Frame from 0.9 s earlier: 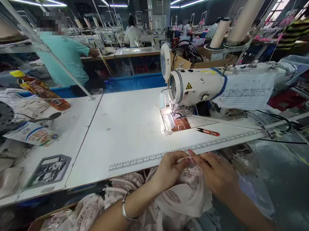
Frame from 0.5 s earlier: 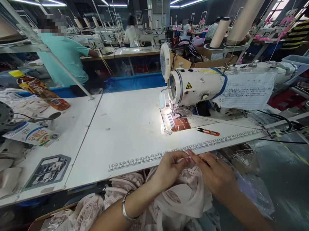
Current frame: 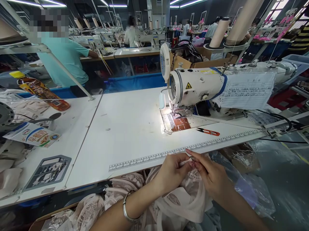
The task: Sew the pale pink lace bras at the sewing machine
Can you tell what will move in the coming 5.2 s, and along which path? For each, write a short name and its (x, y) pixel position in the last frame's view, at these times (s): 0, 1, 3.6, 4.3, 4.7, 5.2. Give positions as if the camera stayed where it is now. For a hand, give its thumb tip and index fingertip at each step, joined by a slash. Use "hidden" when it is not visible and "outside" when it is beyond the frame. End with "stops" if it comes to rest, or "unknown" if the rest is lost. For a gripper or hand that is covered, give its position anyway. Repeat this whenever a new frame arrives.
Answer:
pale pink lace bra: (182, 194) (179, 199) (182, 200) outside (174, 199) (173, 196)
wooden-handled awl: hidden hidden hidden (229, 167) (205, 166) (209, 157)
pale pink fabric strip: (186, 161) (185, 163) (183, 173) (171, 131) (190, 144) (183, 141)
left hand: (195, 161)/(198, 166) (191, 163)/(190, 173) (176, 174)/(186, 174) (175, 105)/(184, 126) (208, 149)/(200, 142) (191, 145)/(189, 151)
right hand: (195, 162)/(184, 151) (189, 164)/(188, 163) unknown

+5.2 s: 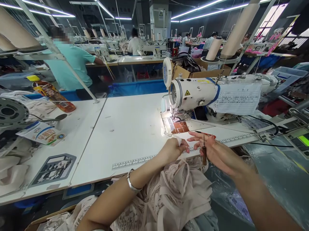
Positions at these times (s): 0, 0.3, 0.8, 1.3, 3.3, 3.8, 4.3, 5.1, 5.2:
pale pink lace bra: (173, 191) (172, 193) (166, 194) (167, 194) (166, 187) (172, 182) (172, 182) (181, 184) (185, 176)
wooden-handled awl: (204, 154) (199, 160) (204, 155) (187, 155) hidden hidden hidden hidden hidden
pale pink fabric strip: (182, 141) (182, 142) (163, 138) (178, 145) hidden hidden hidden hidden hidden
left hand: (189, 145)/(187, 150) (195, 149)/(193, 147) (170, 125)/(164, 125) (174, 138)/(173, 138) unknown
right hand: (207, 133)/(188, 133) (211, 131)/(186, 129) (199, 141)/(189, 135) (185, 138)/(184, 146) unknown

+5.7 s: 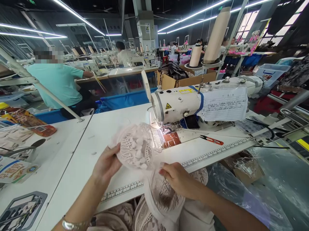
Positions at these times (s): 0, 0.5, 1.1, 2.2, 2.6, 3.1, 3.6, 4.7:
pale pink lace bra: (152, 170) (159, 167) (175, 160) (180, 169) (180, 169) (179, 169) (180, 168) (176, 160)
left hand: (124, 147)/(124, 142) (138, 146)/(141, 143) (164, 152)/(168, 147) (163, 145)/(164, 139) (163, 146)/(162, 138) (162, 145)/(162, 136) (161, 145)/(162, 137) (160, 146)/(156, 145)
right hand: (158, 173)/(168, 179) (163, 163)/(165, 169) (166, 136)/(168, 138) (164, 136)/(164, 138) (165, 139)/(162, 138) (162, 137)/(161, 135) (164, 136)/(164, 137) (164, 137)/(163, 139)

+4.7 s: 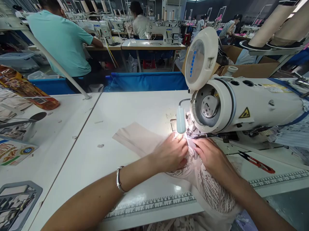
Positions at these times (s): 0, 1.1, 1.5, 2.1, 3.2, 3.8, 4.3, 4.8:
pale pink lace bra: (193, 167) (195, 161) (195, 159) (195, 158) (196, 155) (194, 151) (192, 149) (189, 146)
left hand: (189, 158)/(182, 153) (194, 161)/(187, 157) (194, 162)/(183, 154) (192, 158)/(187, 147) (191, 153)/(187, 145) (192, 154)/(186, 143) (183, 148)/(184, 149) (178, 140)/(179, 146)
right hand: (198, 147)/(194, 148) (201, 148)/(191, 141) (202, 146)/(191, 141) (204, 145)/(190, 142) (205, 146)/(191, 141) stops

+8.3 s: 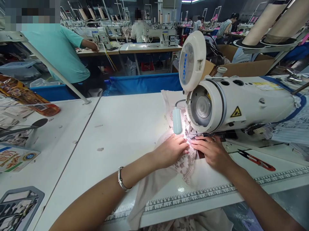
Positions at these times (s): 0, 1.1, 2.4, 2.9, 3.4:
pale pink lace bra: (180, 146) (173, 137) (167, 134) (168, 132) (164, 125)
left hand: (189, 150)/(186, 151) (185, 147)/(182, 149) (187, 151)/(186, 151) (185, 149)/(187, 150) (181, 142)/(186, 143)

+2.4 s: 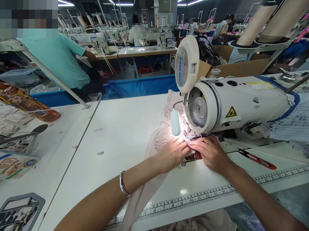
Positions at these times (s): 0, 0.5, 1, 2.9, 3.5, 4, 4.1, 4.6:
pale pink lace bra: (167, 136) (167, 134) (163, 126) (159, 128) (164, 189) outside outside outside
red thread snips: (258, 160) (258, 160) (258, 160) (212, 147) (191, 186) outside hidden hidden
left hand: (187, 152)/(186, 152) (185, 151)/(187, 151) (180, 143)/(186, 144) (156, 131)/(157, 124) (160, 185)/(165, 176) outside outside unknown
right hand: (200, 147)/(189, 148) (201, 146)/(192, 149) (204, 145)/(192, 145) (213, 146)/(209, 146) (184, 180)/(185, 179) outside unknown

